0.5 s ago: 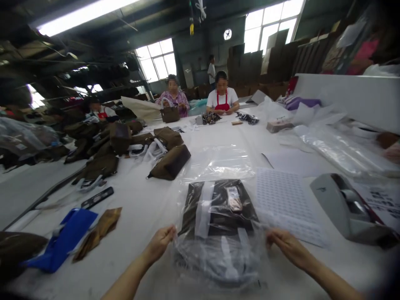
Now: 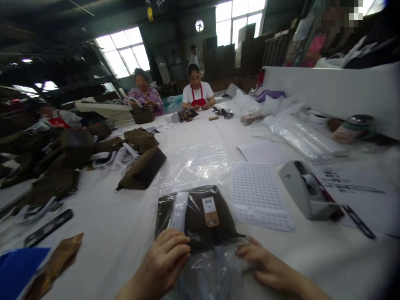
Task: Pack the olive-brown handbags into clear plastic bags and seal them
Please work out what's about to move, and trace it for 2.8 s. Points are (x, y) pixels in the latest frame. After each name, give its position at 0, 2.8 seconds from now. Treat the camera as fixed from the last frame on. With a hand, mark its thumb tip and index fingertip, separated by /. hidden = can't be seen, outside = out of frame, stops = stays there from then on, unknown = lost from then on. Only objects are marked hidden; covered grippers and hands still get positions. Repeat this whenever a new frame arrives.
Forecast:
olive-brown handbag: (195, 221) (183, 231)
clear plastic bag: (197, 239) (174, 247)
left hand: (184, 255)/(192, 250) (230, 250)/(229, 235)
right hand: (258, 275)/(245, 266) (216, 197)/(219, 201)

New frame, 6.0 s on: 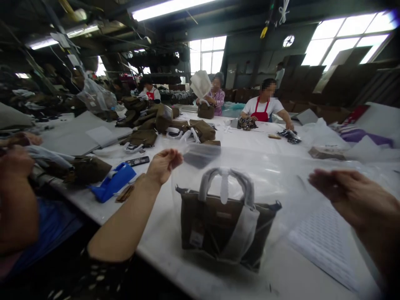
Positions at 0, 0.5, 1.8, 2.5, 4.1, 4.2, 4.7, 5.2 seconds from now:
olive-brown handbag: (225, 227) (235, 198) (236, 218) (240, 217) (244, 212) (241, 215) (239, 217) (251, 213)
clear plastic bag: (234, 204) (240, 212) (237, 244) (245, 243) (247, 232) (245, 237) (242, 237) (246, 229)
left hand: (175, 149)/(174, 153) (190, 213)/(191, 220) (181, 248)/(188, 244) (230, 229)/(225, 219) (234, 230)/(224, 218) (234, 230)/(223, 218) (228, 230)/(220, 218) (222, 233)/(233, 221)

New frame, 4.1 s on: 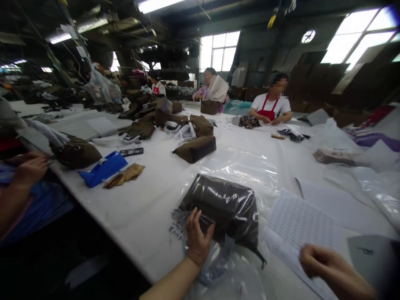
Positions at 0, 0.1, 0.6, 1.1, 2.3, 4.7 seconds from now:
olive-brown handbag: (222, 210) (218, 212) (215, 214) (227, 211) (219, 232) (224, 227)
clear plastic bag: (222, 231) (218, 235) (215, 235) (219, 227) (212, 246) (219, 238)
left hand: (209, 227)/(199, 214) (209, 227)/(198, 213) (202, 226)/(195, 214) (195, 229)/(207, 218) (200, 260)/(204, 237) (201, 240)/(199, 220)

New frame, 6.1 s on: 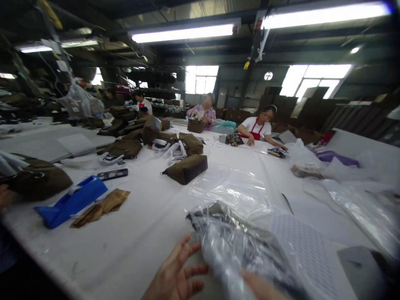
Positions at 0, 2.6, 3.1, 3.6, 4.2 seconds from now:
olive-brown handbag: (186, 169) hidden (168, 175) (198, 263) (241, 284)

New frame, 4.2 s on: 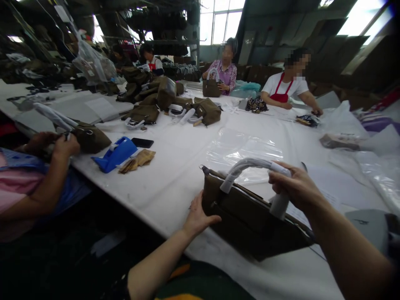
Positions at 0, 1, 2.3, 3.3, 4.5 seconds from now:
olive-brown handbag: (253, 218) (237, 246) (234, 240) (246, 207) (250, 205)
left hand: (220, 220)/(206, 191) (193, 209)/(201, 198) (207, 214)/(204, 200) (276, 196)/(275, 202) (277, 190)/(275, 194)

